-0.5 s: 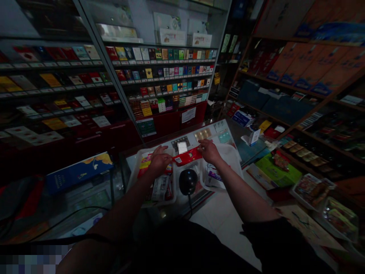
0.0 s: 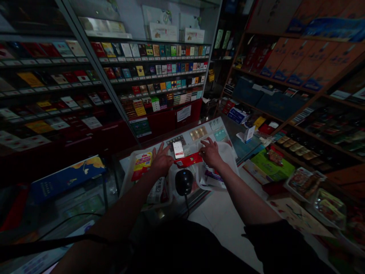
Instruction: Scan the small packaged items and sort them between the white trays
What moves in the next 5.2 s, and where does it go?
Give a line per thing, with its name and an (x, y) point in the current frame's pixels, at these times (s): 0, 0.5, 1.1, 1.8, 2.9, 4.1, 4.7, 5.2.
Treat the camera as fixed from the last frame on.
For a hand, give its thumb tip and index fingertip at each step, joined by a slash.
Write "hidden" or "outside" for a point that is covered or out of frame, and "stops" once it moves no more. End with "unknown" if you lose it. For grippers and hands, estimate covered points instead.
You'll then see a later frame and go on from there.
long red snack packet: (189, 160) (190, 161) (190, 162) (190, 163) (191, 163) (218, 160) stops
left hand: (172, 160)/(173, 164) (173, 163)/(174, 166) (174, 162)/(175, 165) (175, 164)/(177, 165) (177, 160)/(179, 161) (151, 168)/(151, 166) (137, 196)/(137, 194) (143, 191)/(145, 183)
right hand: (200, 154)/(199, 154) (201, 156)/(200, 156) (202, 155)/(201, 156) (204, 155)/(203, 155) (206, 155)/(204, 156) (229, 161)/(227, 159) (174, 183)/(171, 180) (144, 198)/(144, 195)

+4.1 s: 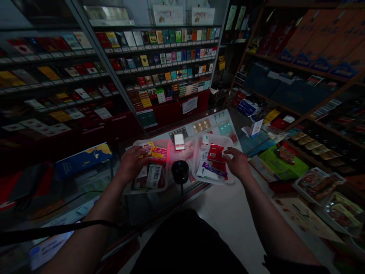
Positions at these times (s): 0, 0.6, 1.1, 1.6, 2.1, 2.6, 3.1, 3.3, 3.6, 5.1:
small orange and white box: (142, 172) (142, 172) (142, 172) (143, 172) (145, 182) (152, 172) (159, 169) (163, 164) (169, 159) (182, 146)
left hand: (147, 157)/(148, 154) (136, 180)/(136, 178) (141, 176)/(144, 170) (139, 179)/(142, 175) (137, 177)/(141, 174) (143, 183)/(146, 172) (151, 175)/(154, 169) (156, 171)/(157, 164) (161, 163)/(163, 158) (176, 148)/(178, 146)
right hand: (225, 155)/(223, 152) (167, 172)/(166, 169) (141, 182)/(142, 180) unknown

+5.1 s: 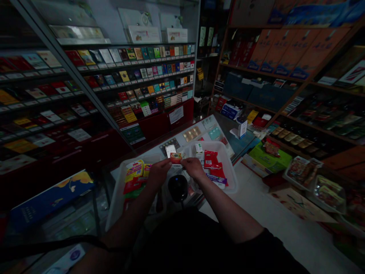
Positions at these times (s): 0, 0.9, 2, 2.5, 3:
small orange and white box: (176, 159) (174, 163) (182, 157) (211, 157) (216, 156)
left hand: (171, 163)/(172, 160) (168, 169)/(171, 167) (177, 166)/(179, 162) (207, 167)/(211, 162) (215, 164)/(221, 161)
right hand: (181, 161)/(180, 165) (178, 166)/(177, 172) (187, 163)/(184, 161) (216, 162)/(213, 161) (222, 158)/(222, 159)

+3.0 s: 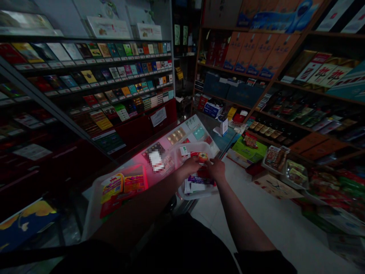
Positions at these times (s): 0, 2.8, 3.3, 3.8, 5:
flat yellow and pink box: (112, 186) hidden (128, 173) (131, 174) (142, 167)

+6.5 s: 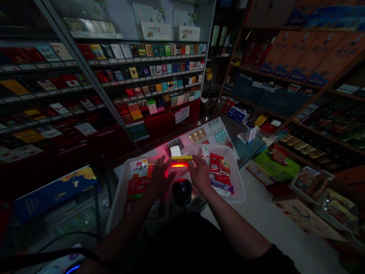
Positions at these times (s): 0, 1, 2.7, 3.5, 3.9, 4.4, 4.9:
flat yellow and pink box: (181, 161) (184, 168) (216, 178) stops
left hand: (172, 172)/(171, 160) (177, 182)/(174, 171) unknown
right hand: (190, 161)/(190, 156) (194, 167)/(192, 163) (228, 173)/(227, 173) (228, 175)/(229, 174) (228, 176)/(229, 174) (227, 178)/(228, 176) (209, 199)/(208, 196)

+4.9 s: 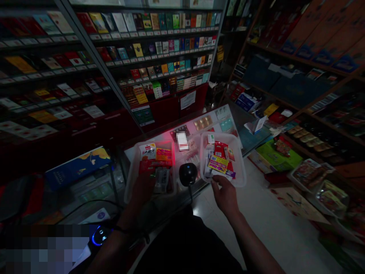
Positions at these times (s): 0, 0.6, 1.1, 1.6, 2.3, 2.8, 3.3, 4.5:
white packet with dark lettering: (161, 180) (159, 180) (156, 194) (175, 203) (178, 174) (181, 158) (182, 154) (183, 156)
left hand: (155, 177)/(156, 170) (154, 181)/(156, 174) (149, 192)/(149, 189) (164, 202)/(164, 196) (166, 172)/(163, 173) (167, 157)/(166, 159) (169, 153)/(170, 154) (170, 153)/(171, 154)
right hand: (213, 181)/(211, 178) (189, 209)/(186, 211) (176, 202)/(175, 191) (193, 197)/(192, 201) (195, 171)/(196, 173) (196, 155)/(194, 156) (194, 153)/(193, 154) (194, 157)/(193, 156)

